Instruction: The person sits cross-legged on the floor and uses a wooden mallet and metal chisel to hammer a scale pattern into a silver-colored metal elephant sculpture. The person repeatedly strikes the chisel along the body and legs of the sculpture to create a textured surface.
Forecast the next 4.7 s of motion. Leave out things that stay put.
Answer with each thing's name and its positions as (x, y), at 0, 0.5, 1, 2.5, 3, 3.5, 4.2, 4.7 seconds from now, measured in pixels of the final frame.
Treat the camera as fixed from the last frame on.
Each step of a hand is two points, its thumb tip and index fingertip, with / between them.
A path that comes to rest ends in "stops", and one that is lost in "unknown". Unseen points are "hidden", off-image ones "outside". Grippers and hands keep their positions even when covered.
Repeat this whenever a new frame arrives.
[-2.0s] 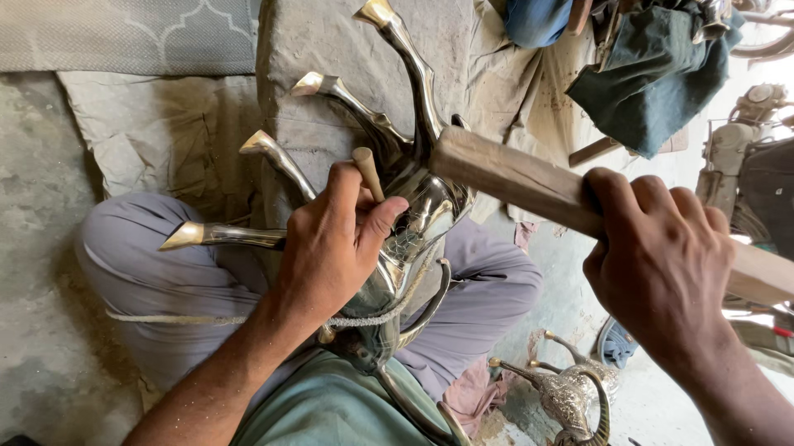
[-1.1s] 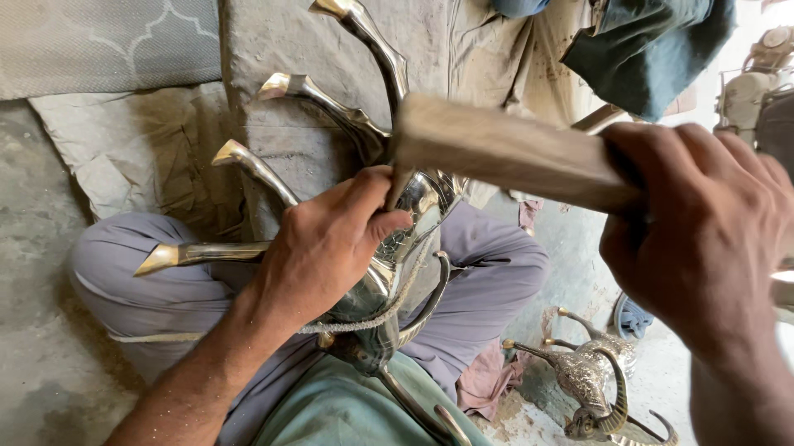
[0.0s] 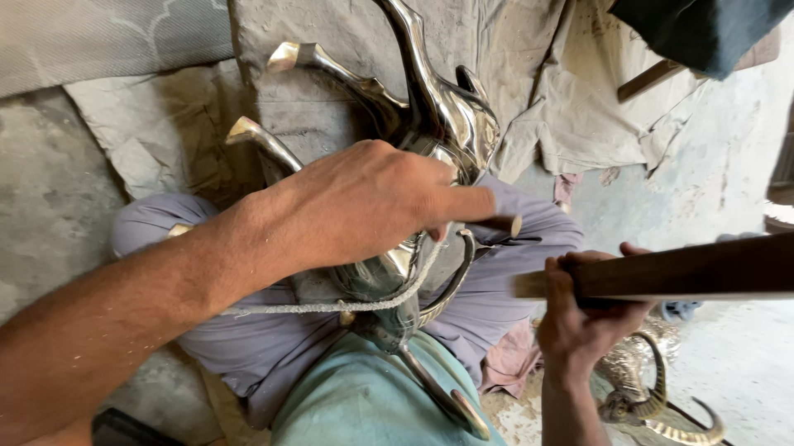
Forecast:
wooden mallet stick: (658, 276) (697, 115) (622, 114) (630, 171) (548, 253) (570, 280) (624, 155) (619, 105)
small metal chisel: (478, 221) (437, 166) (386, 153) (442, 165) (455, 187) (467, 230) (416, 157) (356, 144)
left hand: (448, 211)/(487, 196) (417, 175)/(430, 159) (408, 179)/(381, 146) (435, 194)/(442, 150) (446, 207)/(474, 187) (439, 214)/(469, 206) (430, 184)/(420, 135) (395, 150)/(357, 149)
right hand: (570, 266)/(626, 254) (610, 191)/(658, 139) (657, 120)/(617, 79) (665, 209)/(667, 171) (550, 278)/(571, 258) (581, 273)/(604, 267) (653, 165)/(656, 138) (627, 97)/(632, 80)

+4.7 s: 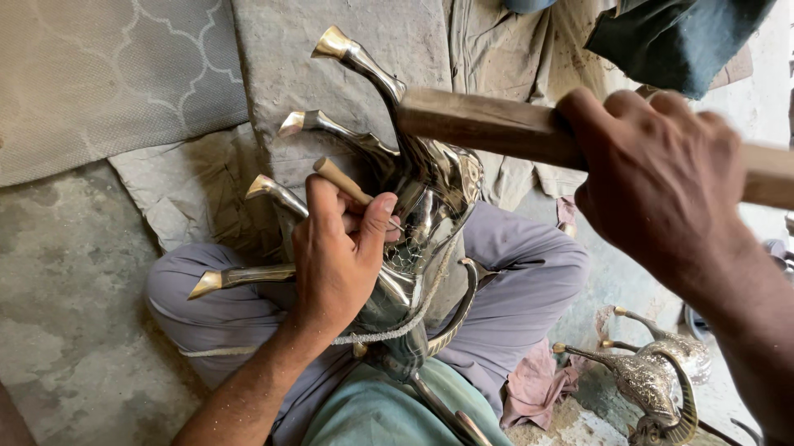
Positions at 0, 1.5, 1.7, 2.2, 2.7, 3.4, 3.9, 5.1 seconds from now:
wooden mallet stick: (583, 142) (636, 386) (544, 284) (656, 224) (515, 321) (600, 319) (568, 274) (559, 227)
small metal chisel: (357, 195) (470, 273) (467, 223) (460, 191) (487, 272) (479, 249) (451, 218) (414, 146)
left hand: (391, 197)/(359, 198) (433, 252)/(467, 255) (451, 229)/(475, 218) (467, 224)/(449, 186) (457, 260)/(483, 263) (442, 228)/(493, 239) (427, 224)/(465, 204) (450, 160)/(409, 130)
right hand: (589, 135)/(590, 121) (573, 312)/(594, 312) (545, 315)/(563, 287) (564, 270)/(599, 240) (508, 331)/(533, 317) (534, 315)/(570, 301) (577, 301)/(596, 275) (549, 282)/(572, 236)

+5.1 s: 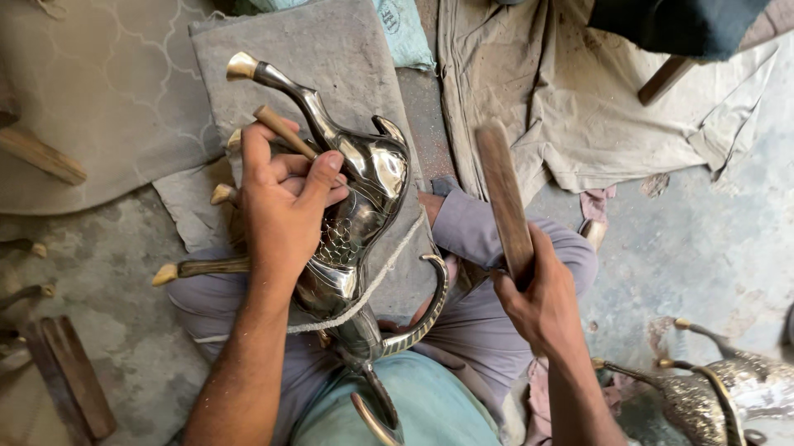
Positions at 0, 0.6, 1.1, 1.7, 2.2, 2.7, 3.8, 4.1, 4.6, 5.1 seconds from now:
wooden mallet stick: (509, 217) (465, 30) outside (572, 144) (503, 200) (511, 27) (387, 25) (529, 103) (521, 252) (484, 201)
small metal chisel: (298, 144) (311, 155) (331, 141) (416, 144) (348, 116) (349, 122) (323, 161) (377, 144) (439, 207) (346, 129)
left hand: (335, 154)/(296, 130) (341, 156)/(310, 154) (361, 151)/(325, 144) (401, 160)/(417, 138) (368, 142)/(347, 123) (368, 148)/(339, 123) (354, 173)/(327, 172) (385, 172)/(368, 143) (408, 202)/(420, 196) (366, 159)/(343, 134)
right hand: (500, 275)/(525, 225) outside outside (555, 194)/(578, 164) (517, 249)/(522, 204) (528, 97)/(509, 68) (490, 38)/(493, 15) (575, 119)/(554, 94) (494, 280)/(519, 262) (507, 237)/(507, 194)

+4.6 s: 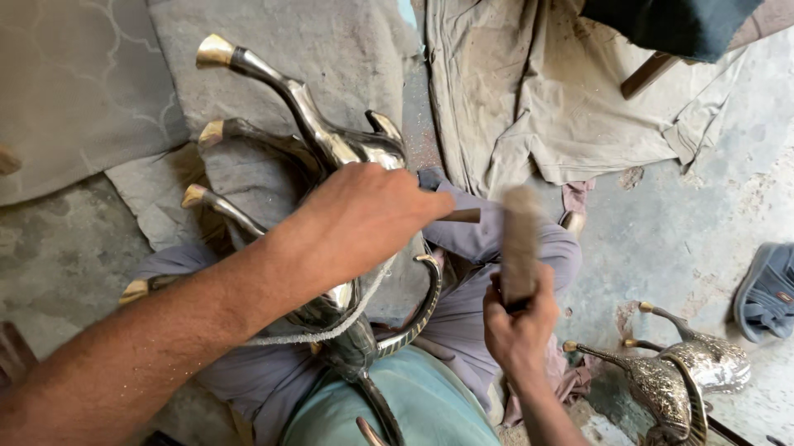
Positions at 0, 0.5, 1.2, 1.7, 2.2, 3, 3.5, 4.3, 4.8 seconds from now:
wooden mallet stick: (519, 254) (483, 202) (476, 51) (405, 114) (358, 61) (500, 253) (475, 214) (485, 114) (511, 163)
small metal chisel: (444, 216) (347, 133) (339, 145) (315, 206) (313, 199) (431, 219) (363, 151) (320, 183) (380, 175)
left hand: (412, 210)/(424, 203) (370, 167)/(344, 137) (363, 173)/(331, 151) (348, 205)/(318, 209) (348, 201)/(318, 205) (397, 209)/(411, 204) (376, 185)/(358, 140) (350, 199)/(316, 175) (375, 204)/(374, 159)
right hand: (491, 282)/(517, 265) (505, 239)/(507, 196) (531, 97)/(512, 53) (489, 72)/(491, 73) (509, 79)/(495, 64) (494, 285)/(506, 260) (485, 253)/(493, 215) (515, 104)/(507, 92) (554, 183)/(535, 156)

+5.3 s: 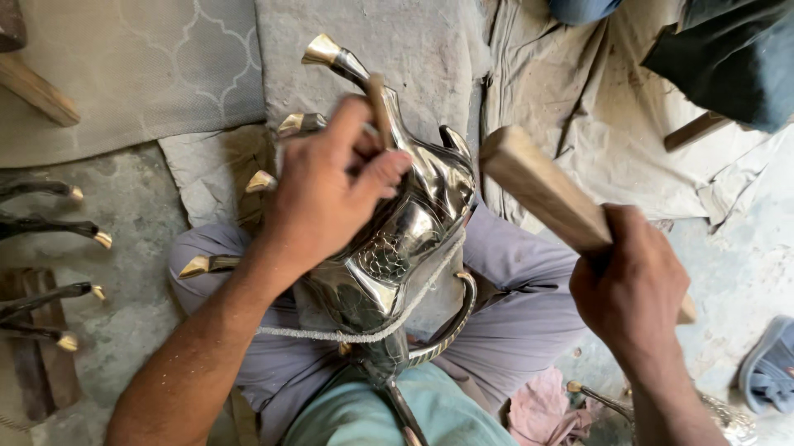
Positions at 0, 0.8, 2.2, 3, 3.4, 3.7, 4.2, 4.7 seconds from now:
wooden mallet stick: (573, 217) (529, 15) (570, 125) (605, 166) (574, 240) (618, 264) (583, 321) (529, 348)
small metal chisel: (382, 121) (374, 146) (451, 150) (482, 186) (487, 216) (486, 227) (472, 255) (448, 286)
left hand: (416, 152)/(394, 133) (412, 159)/(378, 156) (462, 185)/(436, 152) (467, 217)/(473, 183) (450, 225)/(484, 204) (439, 222)/(494, 217) (433, 246)/(457, 242) (424, 267)/(450, 275)
right hand: (599, 246)/(604, 218) (608, 28)/outside (603, 160)/(581, 118) (571, 241)/(587, 203) (549, 281)/(570, 250) (533, 302)/(574, 280) (518, 337)/(559, 320) (497, 345)/(527, 346)

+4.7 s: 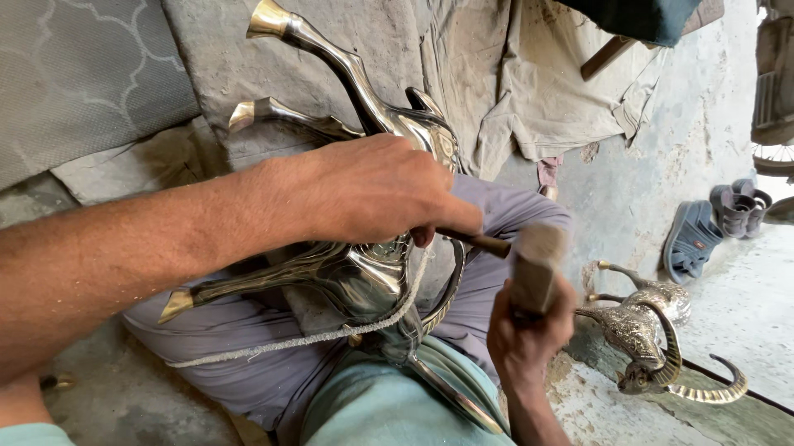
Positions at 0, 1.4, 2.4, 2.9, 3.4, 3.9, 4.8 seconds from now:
wooden mallet stick: (533, 279) outside (558, 79) (531, 205) (537, 193) (506, 101) outside
small metal chisel: (471, 239) (345, 142) (434, 108) (480, 172) (462, 160) (344, 136) (364, 124)
left hand: (443, 227)/(470, 228) (388, 139)/(353, 144) (445, 142)/(423, 113) (429, 170)/(481, 162) (436, 167)/(475, 141) (392, 125)/(352, 112) (407, 132)/(368, 123)
right hand: (502, 286)/(533, 278) outside (597, 116)/(573, 78) (533, 237)/(548, 209) (547, 233)/(558, 204) (532, 152)/(527, 111) outside

